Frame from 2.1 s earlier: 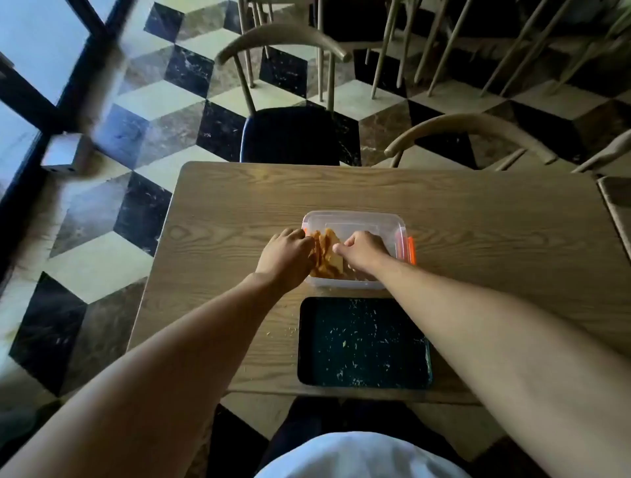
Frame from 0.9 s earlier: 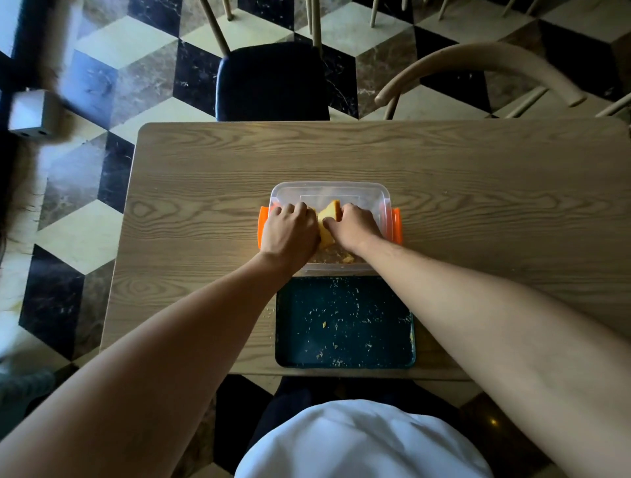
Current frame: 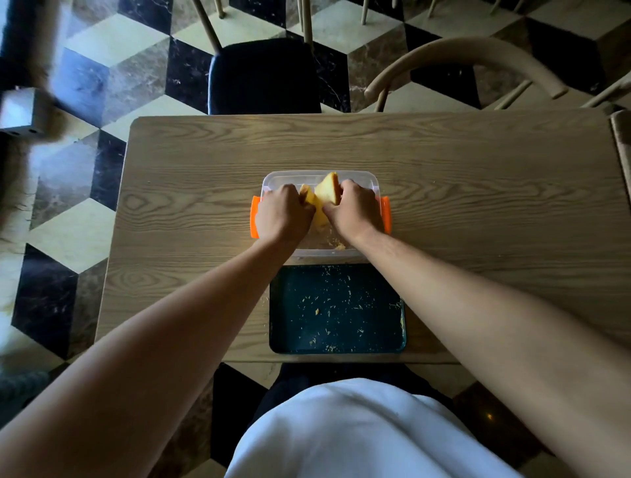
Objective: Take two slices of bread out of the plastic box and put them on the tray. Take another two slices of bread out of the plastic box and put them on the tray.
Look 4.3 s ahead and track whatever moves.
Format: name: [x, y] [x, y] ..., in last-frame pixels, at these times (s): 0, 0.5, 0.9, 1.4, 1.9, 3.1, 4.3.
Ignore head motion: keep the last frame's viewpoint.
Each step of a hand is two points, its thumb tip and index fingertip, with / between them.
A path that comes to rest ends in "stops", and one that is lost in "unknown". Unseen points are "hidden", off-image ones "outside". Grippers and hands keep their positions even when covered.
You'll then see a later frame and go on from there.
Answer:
slice of bread: [328, 192] [379, 252] [372, 294] [369, 284] stops
slice of bread: [313, 204] [284, 255] [296, 302] [304, 291] stops
slice of bread: hidden [275, 221] [275, 221] [275, 221] [275, 221] [285, 209] [289, 205]
slice of bread: hidden [284, 221] [284, 221] [284, 221] [284, 221] [296, 207] [328, 202]
left hand: [304, 198]/[295, 210] [269, 254]/[268, 257] [280, 296]/[282, 299] [292, 284]/[291, 285] [281, 282]/[278, 290] [305, 223]/[310, 220] [278, 211]/[270, 184]
right hand: [326, 200]/[339, 195] [393, 261]/[395, 254] [383, 298]/[382, 292] [379, 286]/[382, 279] [386, 287]/[393, 271] [292, 215]/[299, 210] [336, 204]/[342, 206]

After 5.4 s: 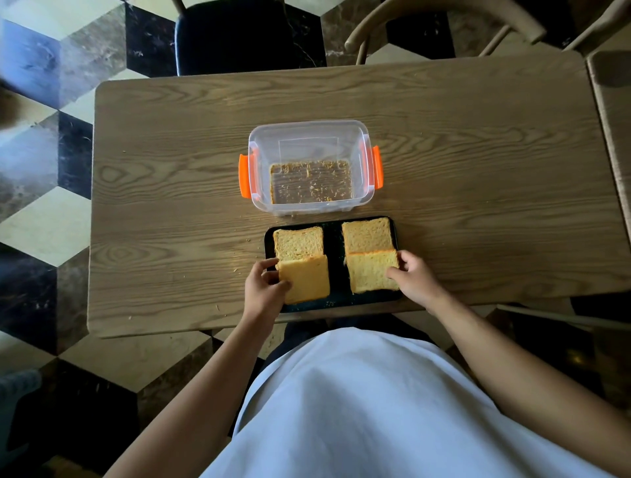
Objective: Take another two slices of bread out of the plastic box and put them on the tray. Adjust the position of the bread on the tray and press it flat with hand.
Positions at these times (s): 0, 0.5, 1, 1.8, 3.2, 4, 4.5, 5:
left hand: [289, 285]/[279, 263] [276, 270]/[264, 260] [281, 251]/[276, 237] [287, 259]/[271, 234] [280, 291]/[280, 297] [282, 301]/[281, 281] [308, 287]/[313, 273] [355, 271]/[344, 257]
right hand: [386, 271]/[380, 262] [391, 247]/[392, 239] [313, 243]/[317, 236] [301, 240]/[309, 231] [314, 283]/[323, 272] [310, 282]/[321, 269] [343, 275]/[340, 269] [398, 264]/[395, 242]

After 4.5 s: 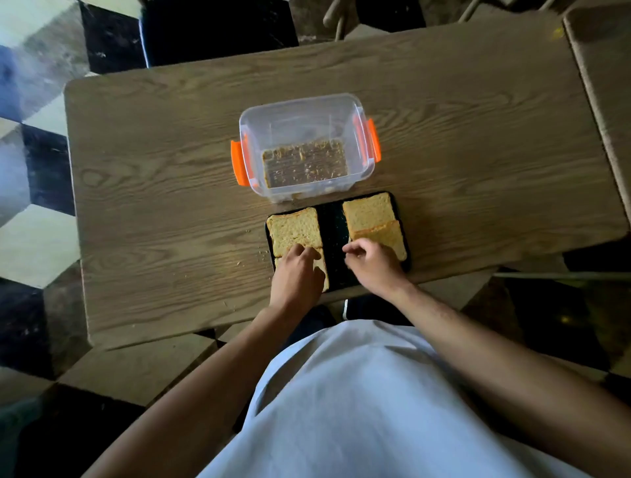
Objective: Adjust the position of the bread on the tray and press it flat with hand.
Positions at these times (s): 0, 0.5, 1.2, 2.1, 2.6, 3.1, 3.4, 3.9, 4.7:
slice of bread: [385, 241] [377, 246] [374, 244] [374, 257] [374, 256] [367, 260] stops
left hand: [315, 272]/[317, 258] [360, 250]/[347, 238] [364, 248]/[368, 246] [373, 258]/[353, 241] [366, 255]/[348, 238] [324, 264]/[297, 228] [321, 265]/[288, 225] [322, 275]/[299, 233] [343, 284]/[315, 242]
right hand: [349, 255]/[345, 250] [401, 238]/[396, 217] [388, 233]/[390, 222] [390, 245]/[395, 237] [388, 243]/[394, 228] [347, 249]/[350, 210] [342, 246]/[348, 208] [350, 251]/[356, 216] [359, 265]/[350, 230]

